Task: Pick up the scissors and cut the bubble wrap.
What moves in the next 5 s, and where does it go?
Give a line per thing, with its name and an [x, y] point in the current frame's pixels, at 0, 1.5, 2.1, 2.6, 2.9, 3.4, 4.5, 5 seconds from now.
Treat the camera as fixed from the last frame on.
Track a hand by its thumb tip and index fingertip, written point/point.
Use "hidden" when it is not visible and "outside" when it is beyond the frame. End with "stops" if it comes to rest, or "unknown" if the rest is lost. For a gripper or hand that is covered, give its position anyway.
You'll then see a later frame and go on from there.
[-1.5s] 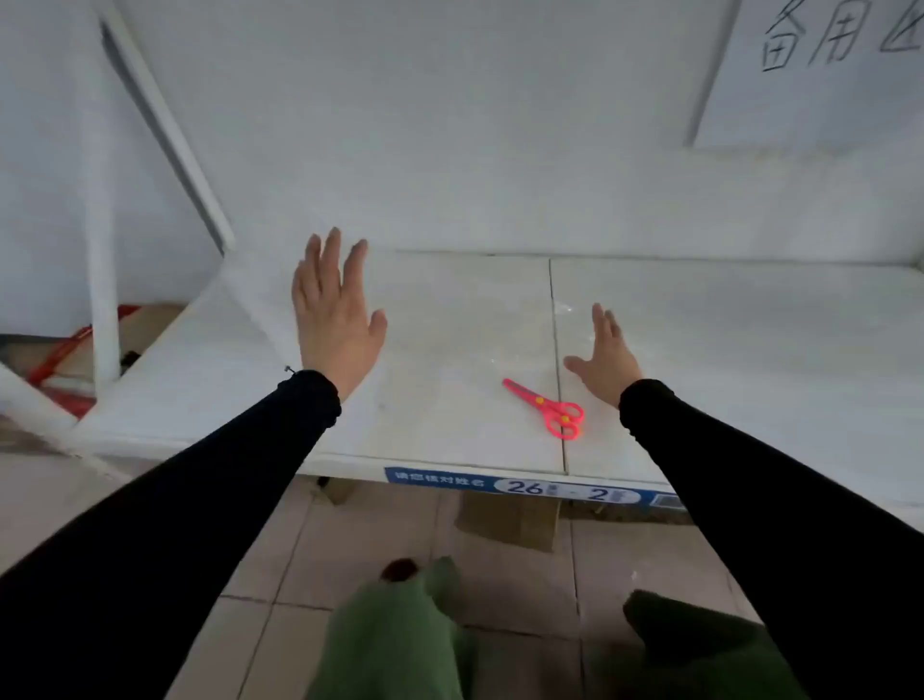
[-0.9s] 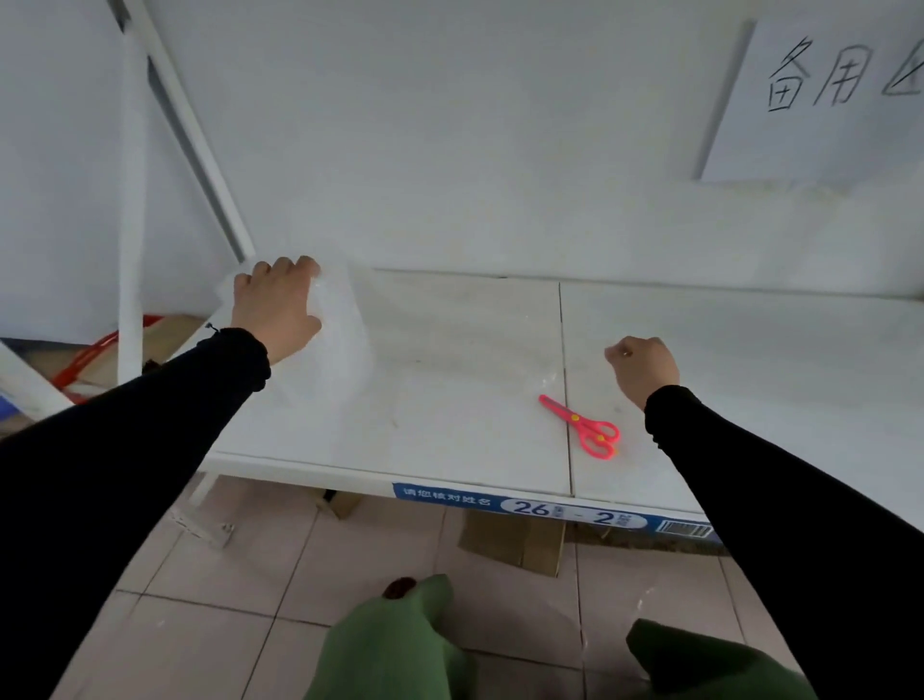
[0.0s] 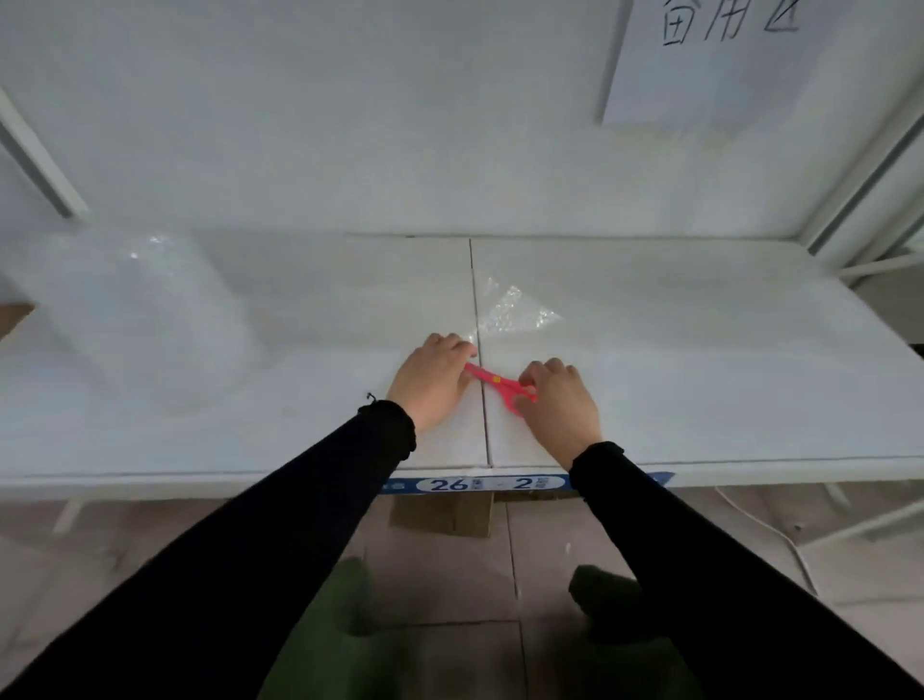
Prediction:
pink scissors: [501, 384] [630, 297] [656, 280] [585, 305] [518, 346] [532, 321] [541, 320] [543, 318]
piece of bubble wrap: [508, 310] [545, 331] [558, 296] [466, 240] [461, 236] [477, 254] [494, 259] [495, 255]
left hand: [469, 368]/[474, 352] [510, 343]/[494, 353] [536, 297]/[538, 267] [452, 240]/[422, 193] [438, 238]/[413, 190] [484, 260]/[440, 208] [500, 272]/[460, 215] [503, 284]/[459, 218]
right hand: [510, 391]/[525, 387] [617, 323]/[644, 311] [624, 310]/[653, 299] [563, 333]/[554, 341] [506, 383]/[489, 394] [524, 355]/[509, 373] [535, 350]/[524, 369] [534, 356]/[527, 370]

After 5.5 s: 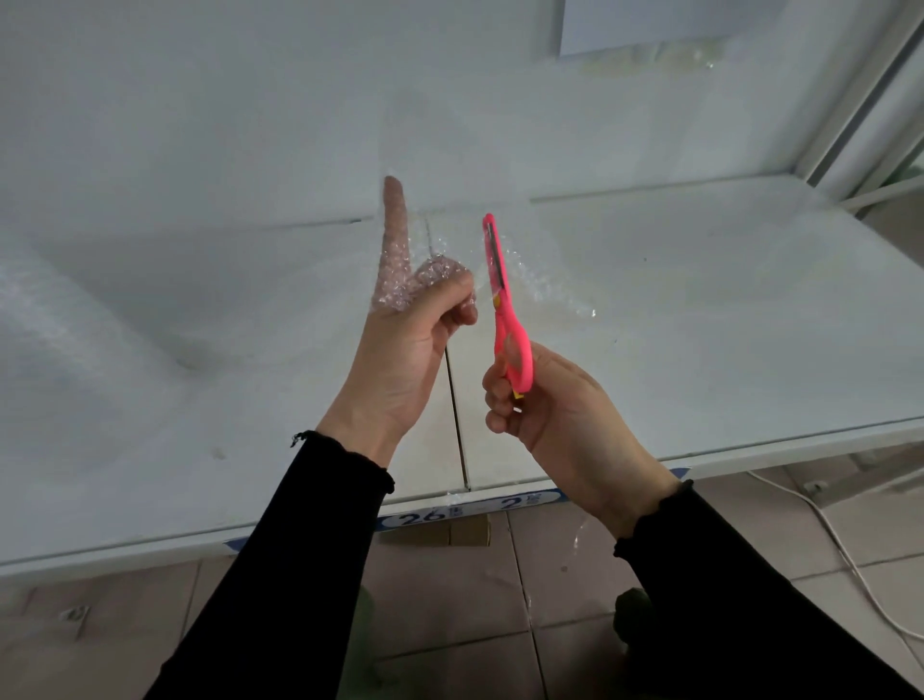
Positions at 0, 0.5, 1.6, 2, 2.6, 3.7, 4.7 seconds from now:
pink scissors: [502, 305] [538, 285] [570, 256] [592, 266] [621, 224] [627, 212] [626, 210]
piece of bubble wrap: [462, 238] [488, 257] [508, 276] [540, 275] [562, 245] [570, 234] [547, 255]
left hand: [470, 288]/[408, 193] [491, 311]/[441, 213] [517, 340]/[489, 289] [467, 285]/[468, 317] [523, 200]/[550, 186] [527, 211]/[576, 182] [555, 205]/[549, 220]
right hand: [505, 352]/[504, 374] [522, 330]/[516, 357] [548, 299]/[543, 330] [561, 309]/[554, 318] [572, 307]/[568, 320] [572, 296]/[568, 308] [577, 288]/[570, 304]

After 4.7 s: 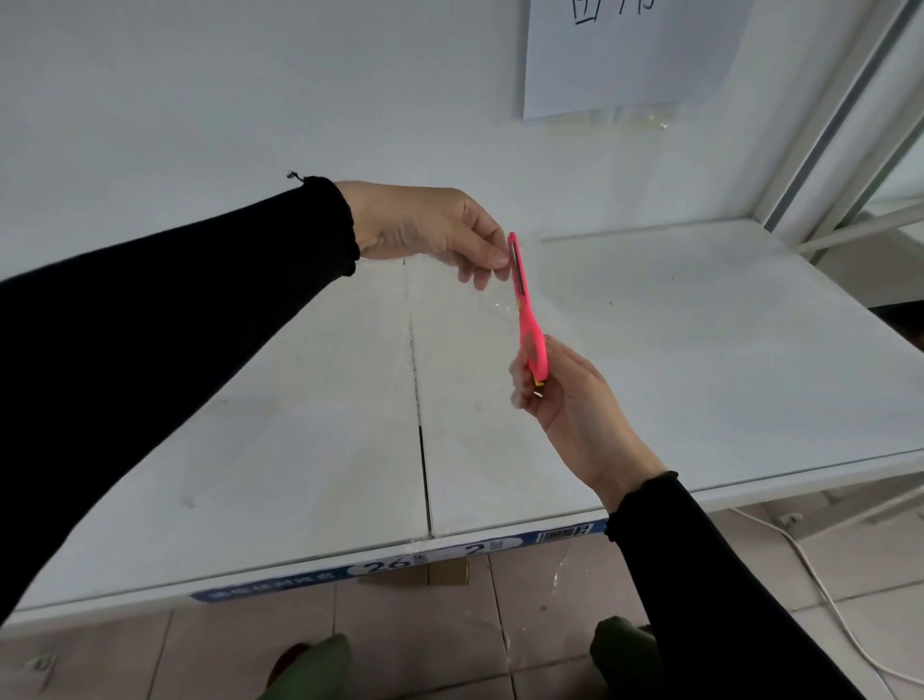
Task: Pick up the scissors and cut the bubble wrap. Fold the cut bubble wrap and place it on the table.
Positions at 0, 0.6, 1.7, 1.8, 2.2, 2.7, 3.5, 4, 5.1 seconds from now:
pink scissors: [525, 313] [528, 310] [377, 463] [374, 463] [377, 484] stops
piece of bubble wrap: [505, 310] [500, 319] [461, 355] [461, 355] [461, 355] [468, 343] [453, 344] [467, 333] [449, 316]
left hand: [506, 269]/[503, 281] [505, 283]/[506, 297] [383, 426]/[360, 428] [384, 429]/[359, 432] [421, 397]/[407, 367] [484, 408]/[461, 382] [435, 370]/[439, 382] [429, 364]/[438, 358] [453, 345]/[355, 261]
right hand: [529, 345]/[522, 361] [530, 342]/[526, 356] [426, 458]/[436, 454] [424, 462]/[436, 460] [500, 388]/[501, 386] [499, 396]/[511, 378] [481, 359]/[490, 350] [515, 335]/[523, 320] [519, 398]/[508, 395]

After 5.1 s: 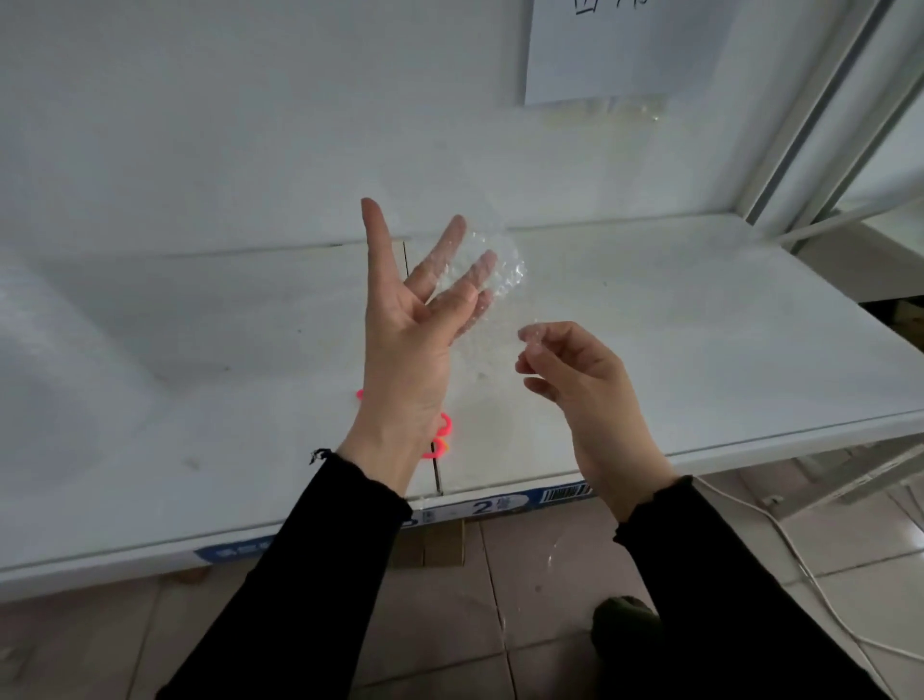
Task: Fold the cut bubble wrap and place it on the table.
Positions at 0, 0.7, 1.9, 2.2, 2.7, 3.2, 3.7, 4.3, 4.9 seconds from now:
piece of bubble wrap: [469, 260] [462, 313] [536, 324] [551, 337] [528, 371] [521, 374] [518, 380] [514, 394] [497, 360]
left hand: [474, 287]/[380, 204] [440, 295]/[369, 229] [495, 349]/[513, 330] [505, 357]/[538, 344] [536, 335]/[533, 343] [532, 345]/[527, 351] [524, 347]/[524, 351] [529, 368]/[529, 364] [514, 344]/[502, 343]
right hand: [531, 349]/[521, 345] [518, 333]/[490, 350] [573, 302]/[578, 307] [582, 304]/[591, 307] [551, 325]/[549, 284] [557, 326]/[523, 325] [566, 320]/[526, 328] [575, 318]/[569, 326] [510, 359]/[514, 372]

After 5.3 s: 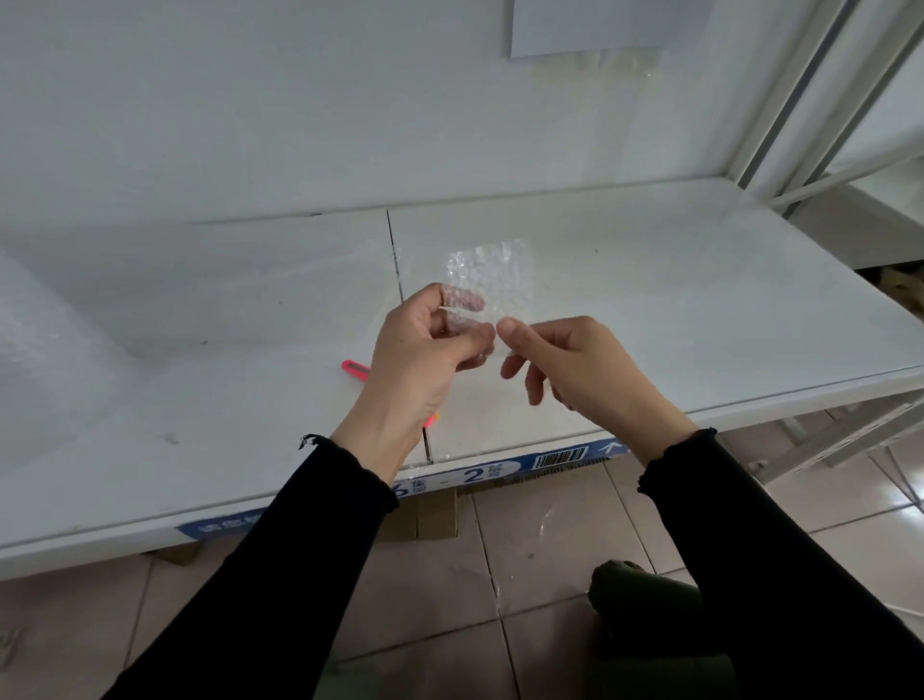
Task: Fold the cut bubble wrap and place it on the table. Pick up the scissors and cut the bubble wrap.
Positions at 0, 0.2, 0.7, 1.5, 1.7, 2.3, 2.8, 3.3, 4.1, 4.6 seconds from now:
pink scissors: [361, 374] [361, 374] [361, 374] [361, 374] [361, 374] [361, 374] [361, 374] [389, 387] [408, 354] [466, 288]
piece of bubble wrap: [488, 286] [510, 291] [658, 286] [649, 260] [652, 268] [630, 276] stops
left hand: [491, 328]/[480, 311] [511, 338]/[504, 319] [627, 300]/[622, 311] [617, 267]/[603, 246] [633, 266]/[617, 263] [582, 278]/[576, 253] [383, 358]/[375, 324] [349, 369]/[341, 346] [363, 335]/[366, 336] [371, 345]/[341, 317]
right hand: [503, 314]/[508, 374] [517, 328]/[507, 382] [665, 327]/[654, 323] [662, 282]/[664, 278] [664, 283]/[662, 281] [644, 263]/[636, 257] [475, 351]/[477, 322] [418, 395]/[426, 387] [429, 372]/[441, 363] [463, 309]/[479, 322]

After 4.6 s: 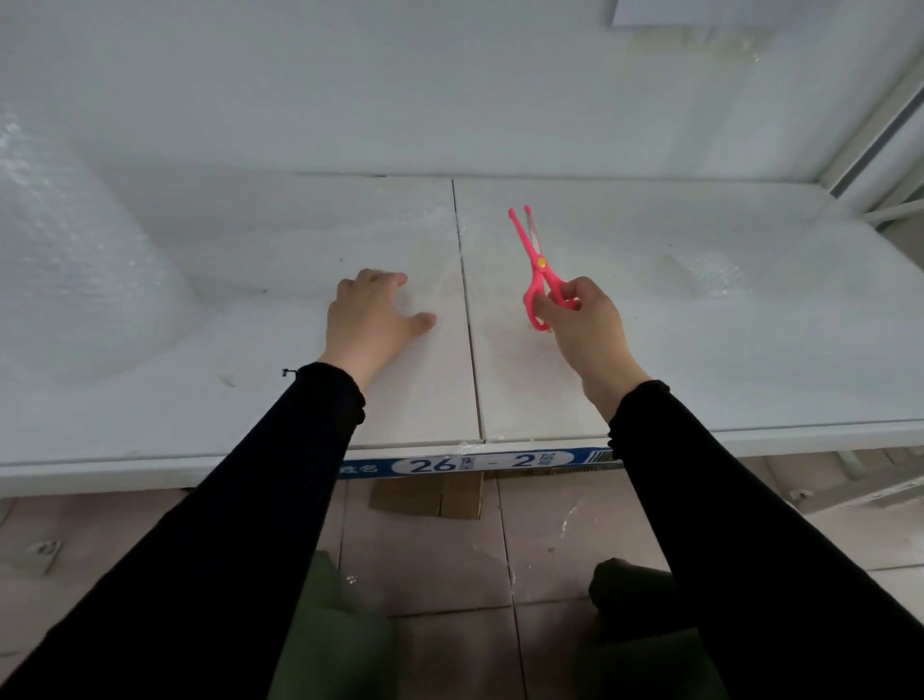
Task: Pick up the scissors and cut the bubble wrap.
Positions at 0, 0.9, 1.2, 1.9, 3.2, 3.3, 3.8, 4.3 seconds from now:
pink scissors: [540, 266] [570, 238] [612, 247] [593, 204] [550, 323] [546, 314] [551, 272] [559, 264]
piece of bubble wrap: [387, 257] [502, 292] [540, 244] [444, 218] [488, 139] [499, 147] [529, 162] [535, 164]
left hand: [430, 314]/[402, 282] [471, 303]/[480, 298] [453, 252]/[459, 244] [413, 254]/[402, 298] [445, 128]/[424, 73] [452, 134]/[433, 79] [497, 152]/[485, 96] [507, 156]/[497, 99]
right hand: [534, 287]/[548, 303] [536, 267]/[554, 273] [577, 272]/[590, 286] [555, 247]/[576, 233] [545, 367]/[518, 377] [534, 354]/[513, 375] [550, 317]/[522, 341] [557, 304]/[542, 335]

